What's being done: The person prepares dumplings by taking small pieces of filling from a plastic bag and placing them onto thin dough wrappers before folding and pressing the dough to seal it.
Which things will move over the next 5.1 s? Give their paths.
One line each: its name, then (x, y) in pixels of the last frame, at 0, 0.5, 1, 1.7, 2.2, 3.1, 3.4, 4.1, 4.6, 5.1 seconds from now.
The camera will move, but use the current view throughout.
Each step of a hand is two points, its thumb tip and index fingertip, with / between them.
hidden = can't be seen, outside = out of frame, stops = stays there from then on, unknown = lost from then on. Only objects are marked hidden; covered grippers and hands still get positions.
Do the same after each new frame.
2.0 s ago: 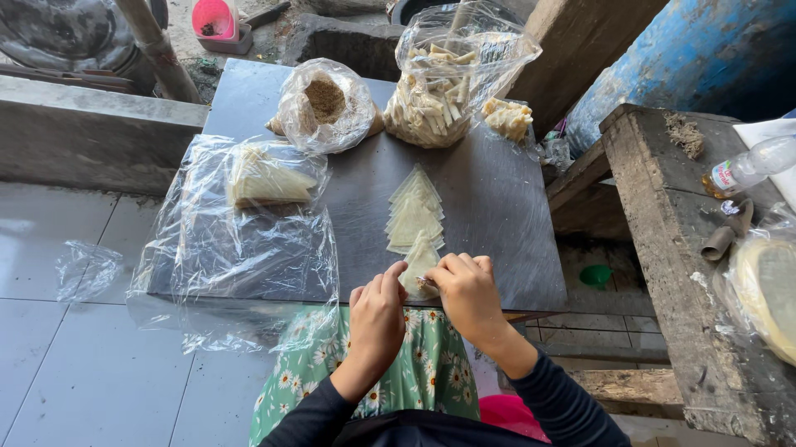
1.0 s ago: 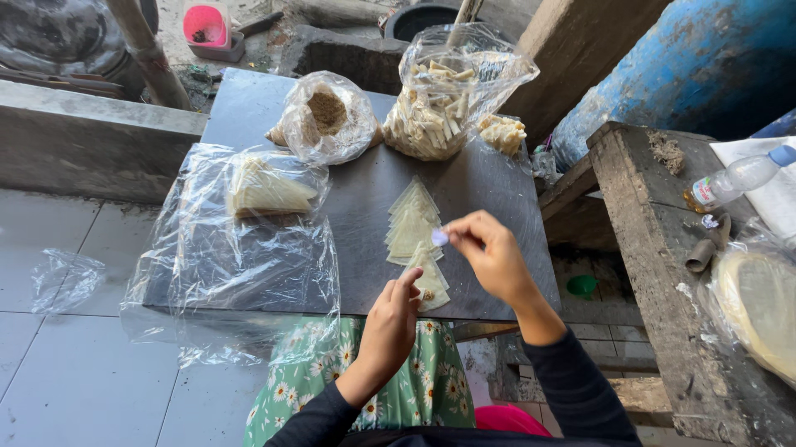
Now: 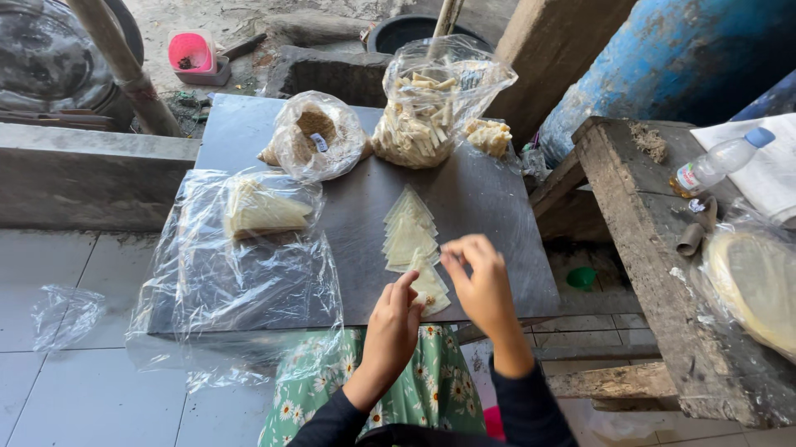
thin triangular dough wrapper: (427, 287) (431, 287) (432, 282) (427, 279) (426, 279) (428, 278) (425, 271) (424, 265) (418, 259) (411, 251)
left hand: (419, 304)/(414, 271) (422, 303)/(420, 267) (426, 303)/(423, 265) (421, 301)/(427, 275) (422, 283)/(412, 248) (419, 290)/(421, 261) (421, 276)/(407, 250) (415, 267)/(414, 246) (410, 256)/(399, 229) (407, 283)/(393, 247)
right hand: (443, 256)/(446, 250) (444, 304)/(451, 299) (436, 304)/(438, 292) (431, 314)/(427, 294) (429, 288)/(436, 278) (432, 291)/(434, 282) (428, 279)/(434, 274) (429, 271)/(431, 265) (422, 258)/(429, 251) (420, 252)/(420, 244)

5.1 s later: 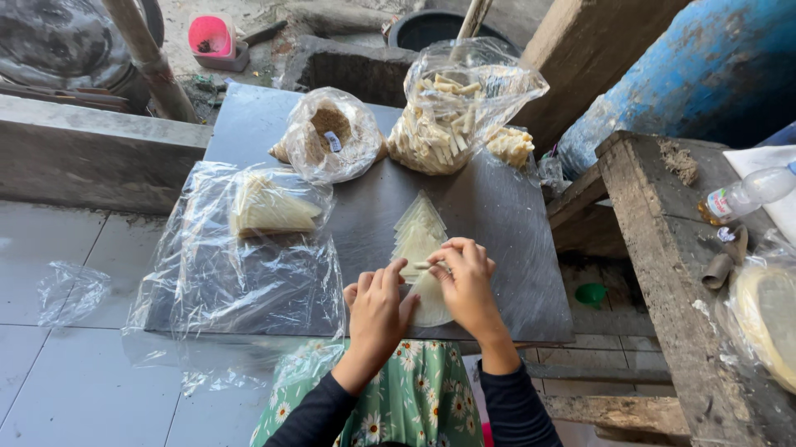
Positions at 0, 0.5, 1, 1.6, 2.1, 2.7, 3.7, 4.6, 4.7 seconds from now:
small white plastic spoon: (332, 140) (332, 140) (338, 154) (331, 151) (331, 148) (331, 144) (401, 190) hidden hidden
left hand: (415, 297)/(403, 259) (411, 302)/(404, 273) (409, 306)/(405, 277) (409, 304)/(405, 276) (410, 305)/(407, 276) (411, 302)/(406, 275) (407, 323)/(397, 290) (403, 317)/(400, 285) (403, 316)/(399, 284)
right hand: (431, 265)/(430, 257) (422, 71)/(414, 71) (347, 158)/(336, 160) (338, 148)/(334, 146) (348, 152)/(340, 146) (335, 137)/(335, 138) (408, 201)/(410, 196) (441, 306)/(443, 313) (444, 302)/(445, 310)

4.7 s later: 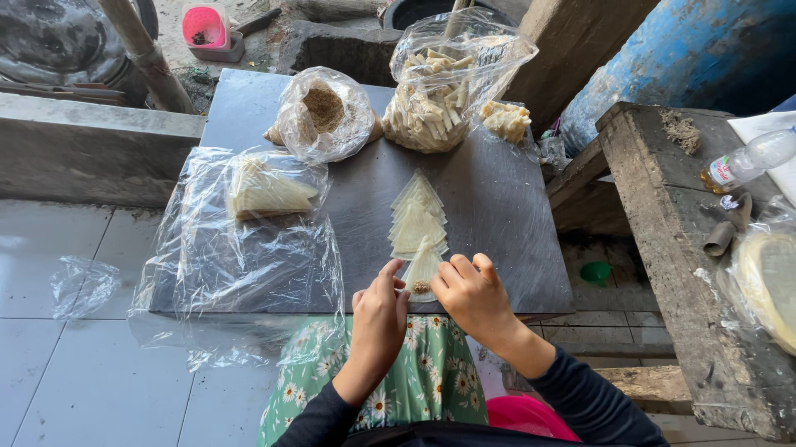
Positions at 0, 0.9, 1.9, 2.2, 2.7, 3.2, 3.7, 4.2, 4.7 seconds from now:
left hand: (403, 293)/(398, 262) (400, 296)/(402, 264) (420, 290)/(411, 258) (420, 289)/(415, 256) (422, 289)/(417, 255) (419, 284)/(428, 262) (424, 270)/(420, 239) (423, 271)/(417, 250) (419, 267)/(422, 251)
right hand: (443, 278)/(445, 285) (338, 104)/(334, 100) (488, 292)/(487, 264) (450, 290)/(458, 284) (432, 293)/(434, 281) (433, 303)/(430, 285) (431, 274)/(440, 263) stops

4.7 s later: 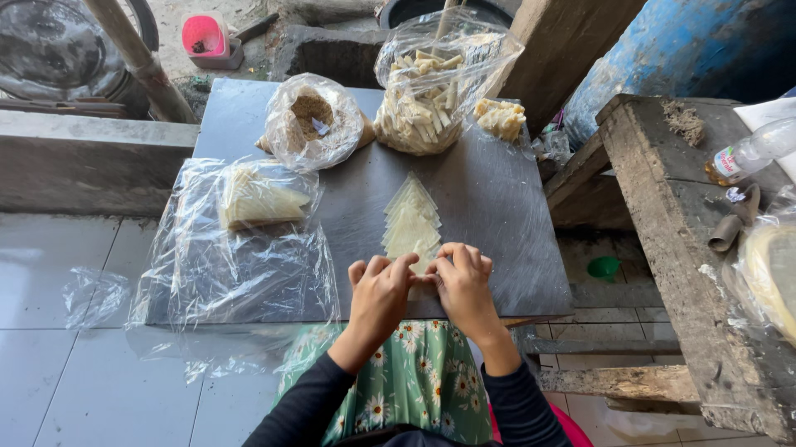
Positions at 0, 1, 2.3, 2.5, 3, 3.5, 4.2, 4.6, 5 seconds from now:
small white plastic spoon: (320, 127) (320, 127) (320, 127) (320, 127) (313, 135) (302, 115) (311, 133) (324, 123) (415, 216)
thin triangular dough wrapper: (422, 276) (420, 282) (430, 187) hidden hidden hidden hidden hidden hidden
left hand: (412, 274)/(414, 257) (412, 283)/(413, 260) (406, 287)/(388, 253) (408, 285)/(393, 249) (400, 275)/(400, 246) (404, 280)/(405, 248) (403, 276)/(394, 241) (387, 295)/(370, 262) (402, 278)/(394, 247)
right hand: (429, 277)/(430, 272) (427, 282)/(425, 275) (439, 196)/(433, 186) (429, 50)/(431, 48) (322, 136)/(321, 132) (316, 119)/(311, 120) (317, 130)/(316, 131) (331, 127)/(334, 125) (424, 219)/(422, 215)

